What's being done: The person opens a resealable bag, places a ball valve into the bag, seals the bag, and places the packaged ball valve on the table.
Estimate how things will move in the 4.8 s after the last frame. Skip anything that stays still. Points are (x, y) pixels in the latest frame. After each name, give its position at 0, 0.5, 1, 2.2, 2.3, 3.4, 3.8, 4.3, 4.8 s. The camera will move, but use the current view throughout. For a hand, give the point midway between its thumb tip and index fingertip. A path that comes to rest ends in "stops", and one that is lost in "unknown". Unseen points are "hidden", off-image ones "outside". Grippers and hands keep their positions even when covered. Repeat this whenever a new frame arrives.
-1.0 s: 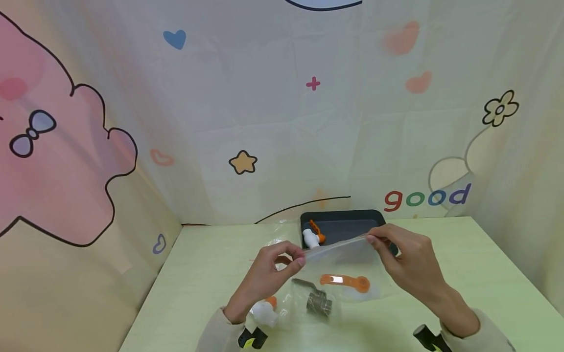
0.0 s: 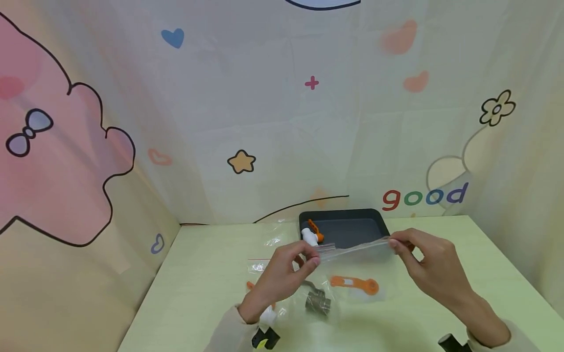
sealed clear bag containing a white and orange ball valve: (358, 274) (372, 294) (372, 301) (366, 285) (365, 285) (361, 283) stops
left hand: (319, 256) (338, 272) (340, 276) (334, 252) (333, 252) (322, 236) (312, 238) (293, 236) (288, 234)
right hand: (385, 242) (404, 262) (401, 266) (382, 242) (381, 242) (372, 229) (358, 235) (342, 245) (337, 254)

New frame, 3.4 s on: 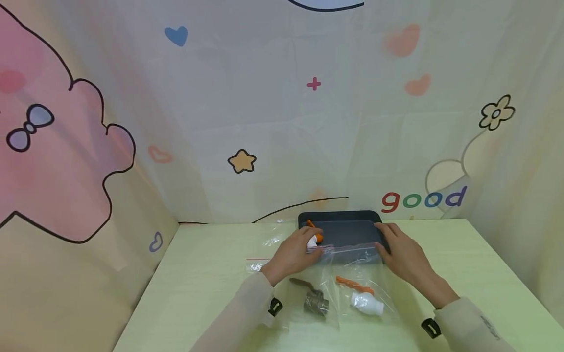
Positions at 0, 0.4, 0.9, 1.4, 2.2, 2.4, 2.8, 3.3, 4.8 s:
clear resealable bag with red zip line: (276, 235) (276, 235) (276, 235) (276, 235) (276, 235) (276, 235) (276, 235) (282, 235) (298, 216)
left hand: (321, 237) (312, 238) (293, 237) (287, 234) (286, 242) (287, 246) (286, 249) (284, 250) (288, 208)
right hand: (371, 231) (357, 236) (341, 246) (336, 255) (333, 263) (333, 264) (333, 265) (334, 265) (337, 231)

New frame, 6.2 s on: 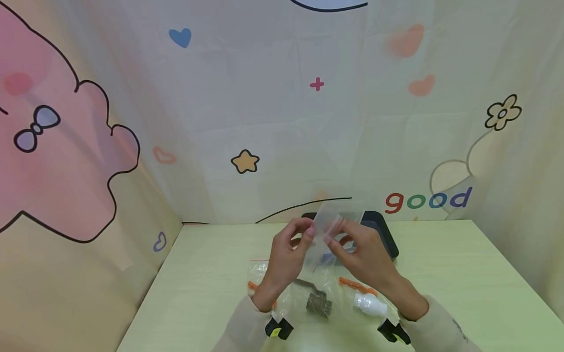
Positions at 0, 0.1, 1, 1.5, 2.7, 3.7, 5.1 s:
clear resealable bag with red zip line: (331, 231) (331, 231) (330, 237) (323, 233) (314, 250) (307, 266) (306, 268)
left hand: (315, 224) (317, 226) (319, 231) (301, 230) (296, 241) (290, 249) (289, 250)
right hand: (326, 234) (327, 235) (331, 237) (342, 237) (330, 246) (330, 215) (318, 233)

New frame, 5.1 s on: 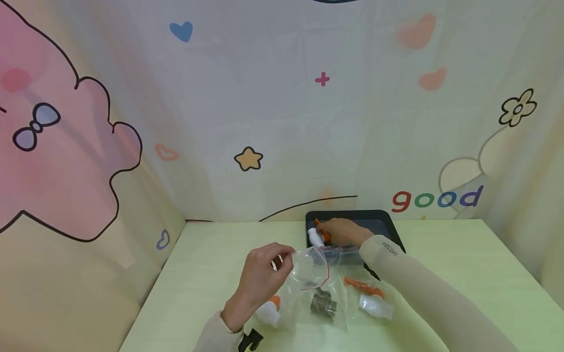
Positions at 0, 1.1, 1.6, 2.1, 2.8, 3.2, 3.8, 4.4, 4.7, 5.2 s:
clear resealable bag with red zip line: (310, 270) (309, 271) (309, 272) (310, 271) (309, 269) (309, 268) (312, 266) (317, 266) (321, 265) (324, 262)
white ball valve with orange handle: (318, 236) (321, 239) (323, 239) (323, 234) (341, 225) (345, 222) (348, 218) (333, 243) (328, 252) (325, 259)
left hand: (293, 251) (292, 252) (292, 253) (293, 253) (294, 250) (294, 249) (297, 246) (302, 245) (305, 244) (310, 244)
right hand: (323, 232) (333, 235) (338, 236) (333, 225) (345, 216) (351, 212) (363, 209) (349, 233) (339, 243) (331, 249)

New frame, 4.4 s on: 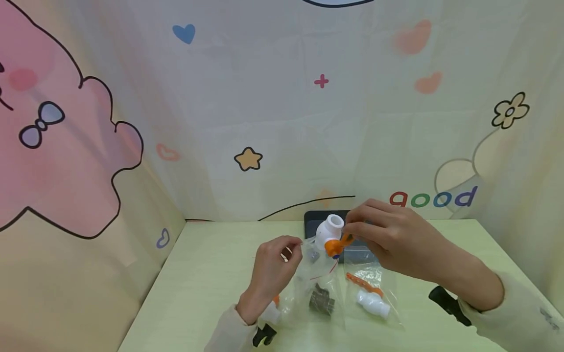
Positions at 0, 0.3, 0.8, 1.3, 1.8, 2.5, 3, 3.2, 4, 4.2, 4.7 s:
clear resealable bag with red zip line: (316, 263) (320, 261) (323, 258) (323, 261) (322, 269) (319, 276) (317, 274) (318, 272) (321, 271) (321, 274) (332, 274)
white ball valve with orange handle: (332, 237) (327, 246) (324, 253) (320, 265) (320, 279) (317, 288) (311, 286) (313, 283) (321, 287) (323, 287) (335, 287)
left hand: (301, 242) (305, 241) (309, 241) (312, 241) (314, 242) (314, 241) (306, 237) (306, 236) (309, 240) (303, 239) (313, 240)
right hand: (347, 228) (337, 239) (330, 245) (323, 250) (327, 257) (328, 260) (336, 256) (333, 261) (332, 249) (334, 246) (345, 244)

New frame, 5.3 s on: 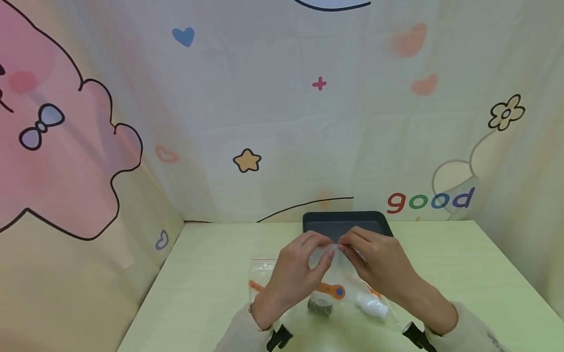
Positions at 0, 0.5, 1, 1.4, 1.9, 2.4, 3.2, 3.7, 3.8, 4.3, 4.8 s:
left hand: (331, 244) (333, 246) (327, 248) (329, 249) (326, 251) (324, 252) (321, 255) stops

